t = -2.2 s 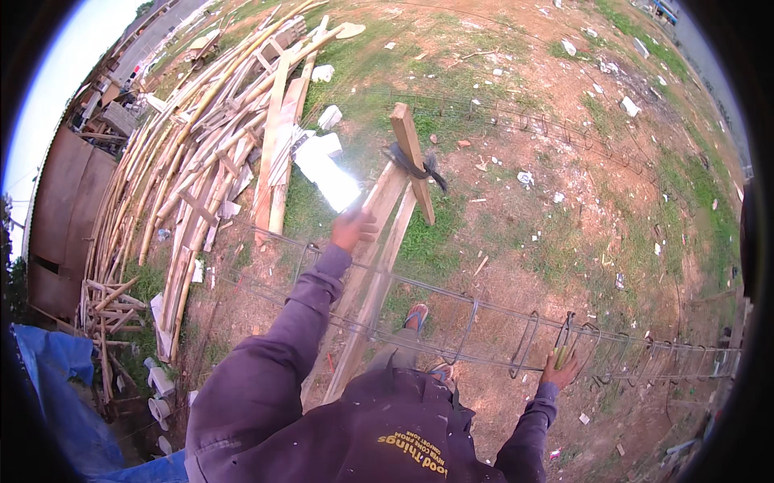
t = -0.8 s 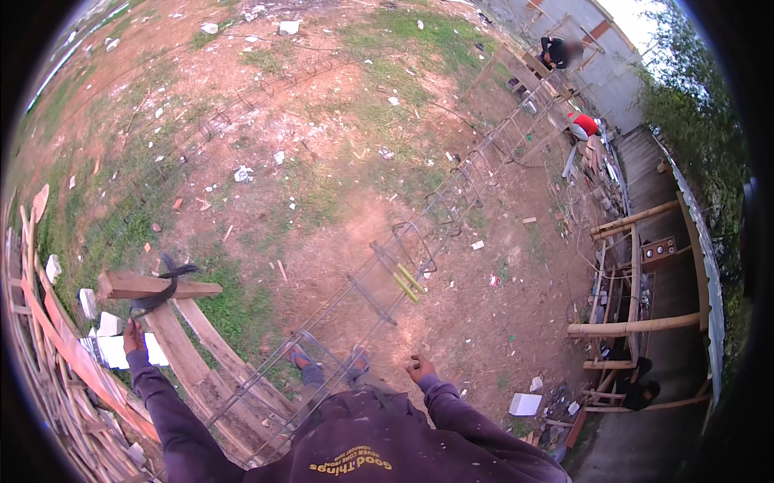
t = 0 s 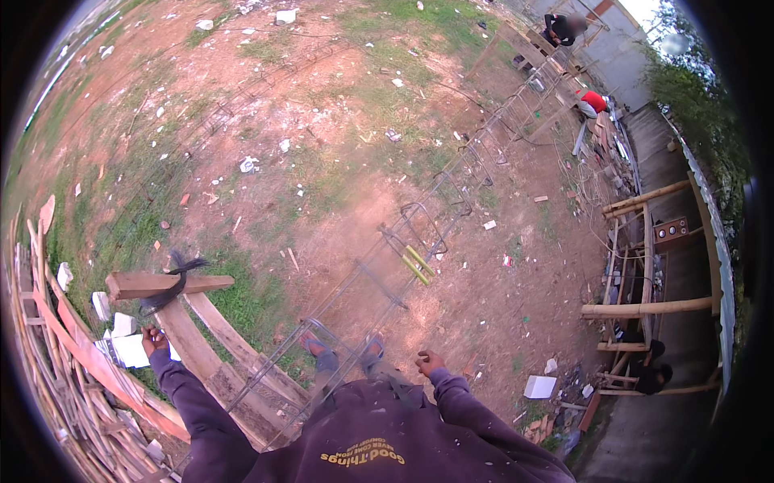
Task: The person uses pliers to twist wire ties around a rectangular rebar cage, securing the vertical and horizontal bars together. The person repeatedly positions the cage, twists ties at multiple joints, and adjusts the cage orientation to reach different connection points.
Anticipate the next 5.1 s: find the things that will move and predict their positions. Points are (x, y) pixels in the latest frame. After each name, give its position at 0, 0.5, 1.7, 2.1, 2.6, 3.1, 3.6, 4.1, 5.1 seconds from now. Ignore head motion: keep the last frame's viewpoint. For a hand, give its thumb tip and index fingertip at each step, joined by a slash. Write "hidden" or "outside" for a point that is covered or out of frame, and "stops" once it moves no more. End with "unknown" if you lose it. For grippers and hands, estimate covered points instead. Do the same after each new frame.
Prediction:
thin piece of tie wire: (154, 324) (98, 430) (452, 320) (460, 329) (495, 331) (489, 332) (492, 339) (497, 347) (416, 330)
left hand: (140, 326)/(145, 326) (93, 423)/(91, 418) (444, 299)/(436, 286) (440, 301)/(432, 287) (312, 342)/(307, 325) (303, 346)/(302, 329) (305, 374)/(299, 354) (318, 364)/(318, 342) (412, 317)/(413, 314)
right hand: (415, 360)/(420, 352) (408, 341)/(407, 343) (465, 322)/(448, 331) (474, 340)/(468, 352) (505, 323)/(481, 313) (497, 312)/(482, 316) (510, 327)/(508, 338) (508, 345)/(505, 350) (419, 335)/(410, 336)

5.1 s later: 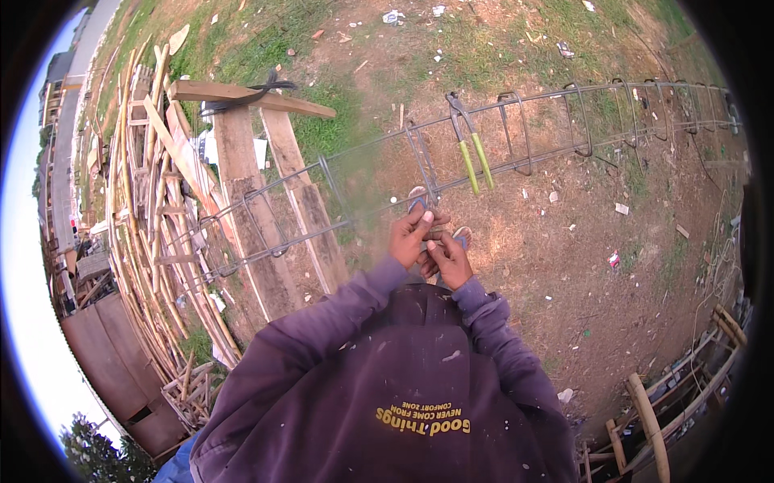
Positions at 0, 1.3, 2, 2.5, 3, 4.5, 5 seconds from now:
thin piece of tie wire: (431, 235) (420, 207) (435, 204) (440, 202) (432, 196) (445, 202) (441, 202)
left hand: (430, 216)/(439, 216) (418, 182)/(420, 182) (434, 191)/(429, 202) (443, 194)/(428, 208) (433, 189)/(424, 201) (441, 200)/(434, 209) (439, 199)/(430, 210)
right hand: (431, 243)/(424, 239) (428, 220)/(421, 221) (439, 210)/(430, 218) (439, 206)/(432, 218) (432, 204)/(429, 212) (457, 223)/(449, 200) (451, 206)/(450, 200)

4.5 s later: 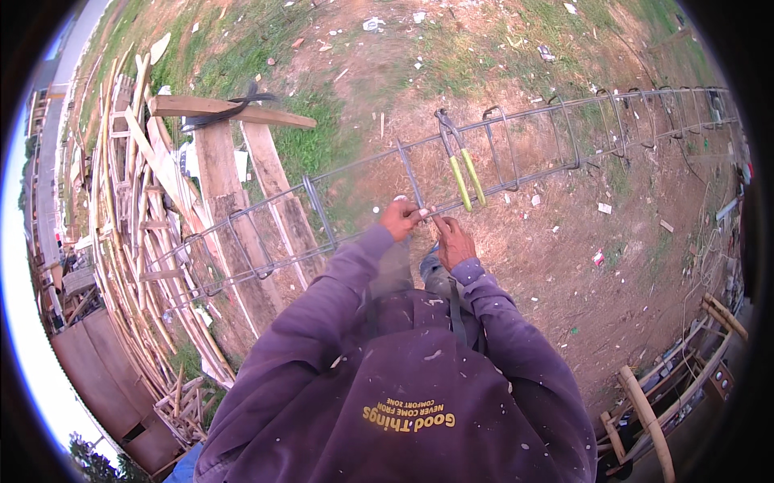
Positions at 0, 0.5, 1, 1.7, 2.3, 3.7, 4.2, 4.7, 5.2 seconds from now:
pliers with yellow-green handles: (460, 161) (460, 161) (460, 161) (460, 161) (468, 201) (442, 198) (461, 240) (466, 209) (481, 254)
left hand: (426, 213)/(419, 222) (424, 213)/(415, 224) (423, 212)/(419, 220) (427, 218)/(418, 219) (429, 213)/(419, 215) (432, 199)/(430, 209) (434, 200)/(430, 207) (432, 190)/(429, 209) (438, 241)/(429, 249)
right hand: (442, 235)/(434, 213) (436, 219)/(434, 212) (434, 241)/(436, 238) (418, 240)/(417, 246) (459, 209)/(463, 200) (453, 197)/(469, 187) (470, 258)/(482, 241) (474, 217)/(489, 209) (494, 279)/(500, 270)

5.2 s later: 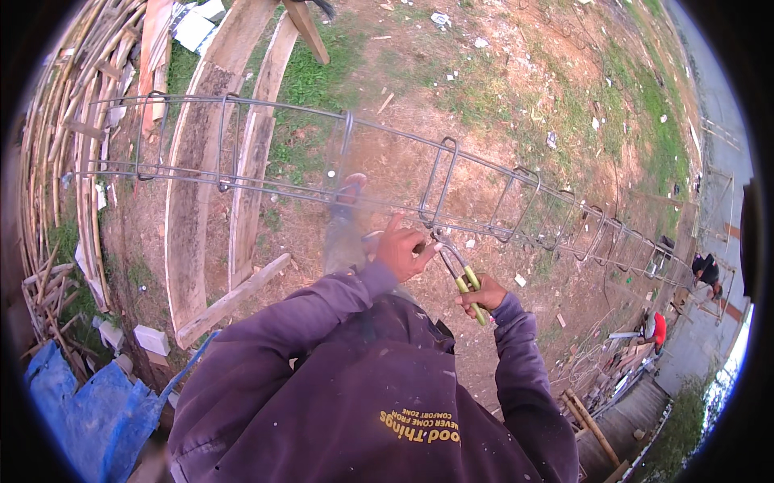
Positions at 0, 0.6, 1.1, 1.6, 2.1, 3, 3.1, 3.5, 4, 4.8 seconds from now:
pliers with yellow-green handles: (461, 275) (442, 266) (461, 250) (446, 268) (436, 263) (435, 265) (432, 259) (429, 278) (411, 277) (381, 258)
thin piece of tie wire: (432, 227) (431, 221) (435, 213) stops
left hand: (435, 246)/(419, 248) (449, 232)/(451, 242) (459, 221)/(462, 234) (457, 234)/(453, 249) (448, 232)/(444, 247) (445, 229)/(447, 243) (447, 227)/(445, 240) (445, 229)/(443, 241) (415, 221)/(416, 230) (327, 186)/(353, 199)
right hand: (459, 301)/(465, 295) (435, 291)/(441, 284) (470, 281)/(480, 263) (441, 295)/(439, 288) (425, 293)/(427, 286) (420, 284)/(420, 280) (419, 285)/(427, 275) (417, 292)/(418, 283) (414, 304)/(418, 262) (414, 295)/(399, 280)

